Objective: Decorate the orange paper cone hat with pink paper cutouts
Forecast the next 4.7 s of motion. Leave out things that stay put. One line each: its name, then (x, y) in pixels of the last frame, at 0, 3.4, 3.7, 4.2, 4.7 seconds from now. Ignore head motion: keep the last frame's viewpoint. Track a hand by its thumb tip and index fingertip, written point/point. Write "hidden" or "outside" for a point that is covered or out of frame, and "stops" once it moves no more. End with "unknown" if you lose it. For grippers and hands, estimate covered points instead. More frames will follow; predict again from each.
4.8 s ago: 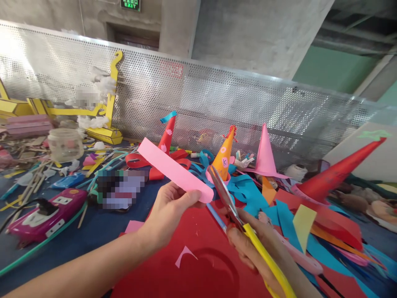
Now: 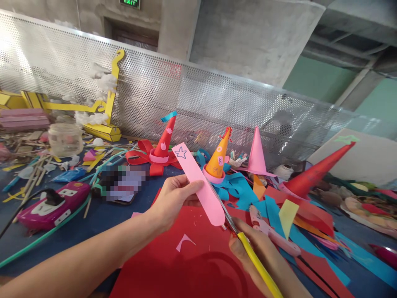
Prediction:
pink paper strip with a drawn star: (199, 184) (207, 204) (207, 204) (208, 204) (209, 209)
left hand: (206, 183)/(207, 186) (205, 187)/(204, 191) (206, 188)/(205, 192) (205, 188)/(204, 190) (208, 191)/(206, 194)

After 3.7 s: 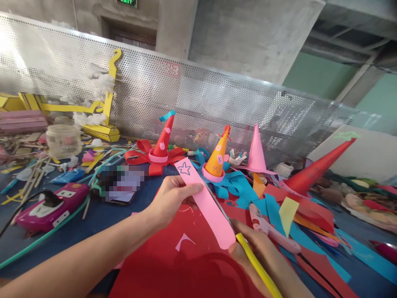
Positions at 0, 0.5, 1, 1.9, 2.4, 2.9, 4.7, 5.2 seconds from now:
pink paper strip with a drawn star: (206, 204) (207, 203) (208, 208) (217, 213) (207, 214) (205, 207) (174, 227) (190, 231)
yellow-handled scissors: (236, 233) (239, 232) (238, 226) (237, 216) (222, 212) (215, 207) hidden (218, 200)
left hand: (204, 187)/(204, 192) (204, 187)/(203, 189) (207, 190)/(205, 193) (210, 258)/(213, 228) (159, 252)/(158, 222) (138, 286)/(158, 247) (190, 198)/(187, 202) (194, 212)/(194, 222)
right hand: (227, 242)/(211, 224) (228, 236)/(215, 240) unknown

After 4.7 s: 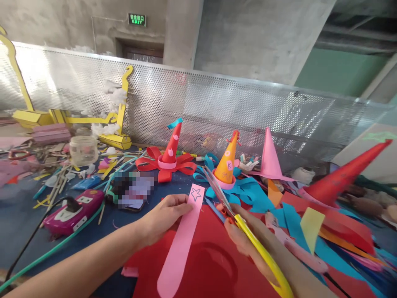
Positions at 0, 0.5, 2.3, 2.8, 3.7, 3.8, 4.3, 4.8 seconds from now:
pink paper strip with a drawn star: (182, 238) (199, 244) (212, 230) (201, 199) (196, 202) (195, 204) (194, 206) (198, 199)
yellow-handled scissors: hidden (228, 211) (258, 227) (237, 204) (236, 205) (235, 207) (235, 209) (244, 208)
left hand: (199, 208)/(195, 212) (203, 223)/(203, 234) (204, 199)/(203, 204) (199, 211)/(198, 199) (207, 253)/(212, 253) (197, 270)/(202, 270) unknown

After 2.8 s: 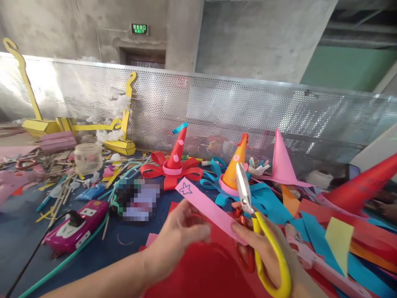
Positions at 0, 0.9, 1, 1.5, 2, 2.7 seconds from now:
pink paper strip with a drawn star: (212, 211) (207, 213) (205, 216) (205, 219) (210, 211) (195, 212)
yellow-handled scissors: (254, 218) (252, 218) (251, 220) (252, 224) (263, 224) (266, 224)
left hand: (213, 227)/(210, 212) (225, 280)/(230, 280) outside unknown
right hand: (231, 220)/(232, 208) (231, 222)/(233, 209) (230, 223)/(232, 210) (232, 227)/(232, 214) (240, 225)/(239, 211) (239, 221)/(241, 210)

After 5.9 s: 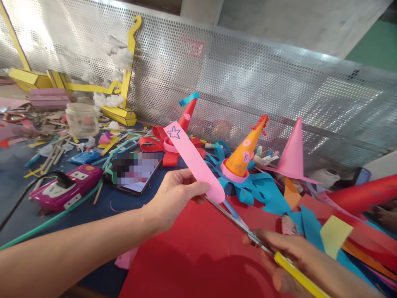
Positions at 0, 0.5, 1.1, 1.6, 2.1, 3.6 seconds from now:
pink paper strip with a drawn star: (195, 162) (195, 163) (205, 178) (211, 183) (211, 181) (217, 183)
yellow-handled scissors: hidden hidden (258, 218) (252, 221) (255, 220) (251, 224)
left hand: (211, 187)/(213, 187) (211, 187)/(213, 187) (229, 217)/(230, 212) (228, 213)/(225, 211) (222, 201)/(224, 216) (222, 208)/(220, 217)

